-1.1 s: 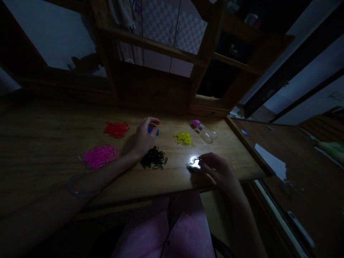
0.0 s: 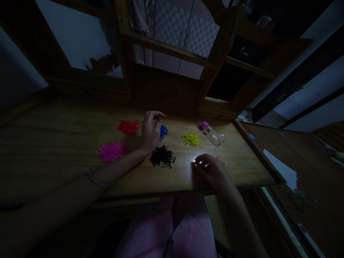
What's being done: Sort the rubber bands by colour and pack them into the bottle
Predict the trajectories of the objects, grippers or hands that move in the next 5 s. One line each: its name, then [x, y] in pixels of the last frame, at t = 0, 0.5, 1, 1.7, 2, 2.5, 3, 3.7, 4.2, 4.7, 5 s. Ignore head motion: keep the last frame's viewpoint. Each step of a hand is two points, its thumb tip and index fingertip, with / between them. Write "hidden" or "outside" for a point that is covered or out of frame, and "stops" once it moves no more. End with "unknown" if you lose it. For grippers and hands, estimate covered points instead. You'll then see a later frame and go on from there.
right hand: [197, 164]/[197, 163] [199, 166]/[195, 163] [169, 132]/[166, 132] [200, 172]/[193, 167] [205, 170]/[200, 165] [203, 172]/[201, 169] [206, 167]/[204, 162] [216, 176]/[213, 173] [215, 180]/[207, 172] [213, 177]/[207, 174] [216, 175]/[211, 174]

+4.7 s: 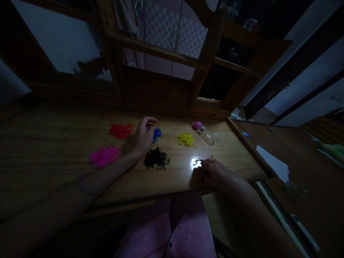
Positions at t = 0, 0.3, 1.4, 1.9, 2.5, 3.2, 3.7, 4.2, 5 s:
yellow rubber band: hidden hidden hidden hidden hidden [195, 155] [188, 137] hidden hidden
right hand: [209, 175]/[202, 173] [211, 174]/[206, 173] [170, 127]/[169, 119] [209, 161]/[206, 155] [208, 164]/[204, 160] [202, 162]/[195, 160] [193, 142]/[189, 138] [220, 155]/[215, 153] [216, 161]/[217, 159]

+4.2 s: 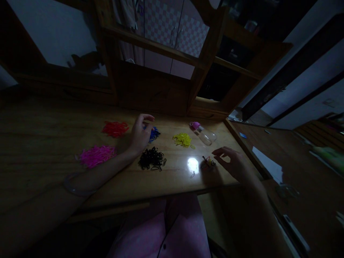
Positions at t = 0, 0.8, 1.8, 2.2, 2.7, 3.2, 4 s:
left hand: [152, 125]/[153, 119] [151, 125]/[153, 118] [151, 125]/[153, 119] [151, 125]/[153, 119] [151, 126]/[153, 119] [153, 126]/[156, 120] [204, 163]/[207, 160]
right hand: [217, 156]/[213, 155] [213, 162]/[214, 161] [210, 161]/[210, 160] [206, 165]/[203, 163] [205, 163]/[204, 161] [197, 147]/[197, 145] [231, 130]/[232, 125]

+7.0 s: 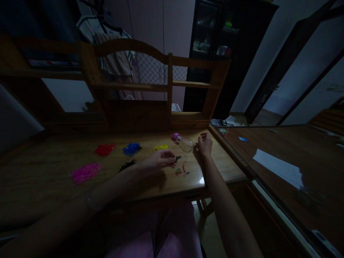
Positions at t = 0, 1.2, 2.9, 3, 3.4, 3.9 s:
blue rubber band: [187, 174] [187, 174] [130, 144] hidden hidden hidden
left hand: [176, 159]/[174, 158] [180, 171]/[179, 171] [130, 145]/[132, 146] unknown

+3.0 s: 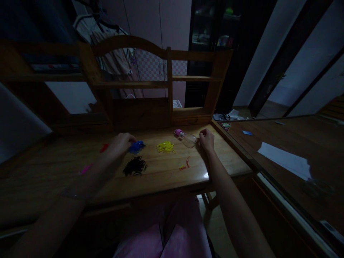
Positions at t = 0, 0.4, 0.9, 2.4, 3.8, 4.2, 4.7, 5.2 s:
black rubber band: hidden hidden hidden [138, 142] [138, 152] [139, 151] [140, 145] [141, 147]
right hand: [202, 134]/[200, 133] [202, 133]/[200, 133] [202, 132]/[201, 131] [140, 144]/[140, 139] [141, 152]/[140, 150] [143, 153]/[143, 152] [141, 147]/[141, 144] [142, 147]/[142, 146]

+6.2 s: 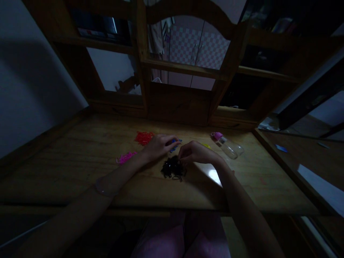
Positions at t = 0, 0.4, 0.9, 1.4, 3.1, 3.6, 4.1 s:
yellow rubber band: hidden hidden hidden [228, 188] [213, 185] [162, 159] [187, 141]
left hand: [179, 143]/[179, 142] [179, 144]/[180, 143] [181, 146]/[180, 147] [180, 147]/[178, 149] [181, 149]/[179, 151] [184, 160]/[181, 162] unknown
right hand: [183, 162]/[180, 162] [181, 162]/[175, 162] [237, 189]/[232, 180] [234, 191]/[234, 189] [223, 194]/[215, 194] [165, 168]/[159, 165] [190, 147]/[184, 146]

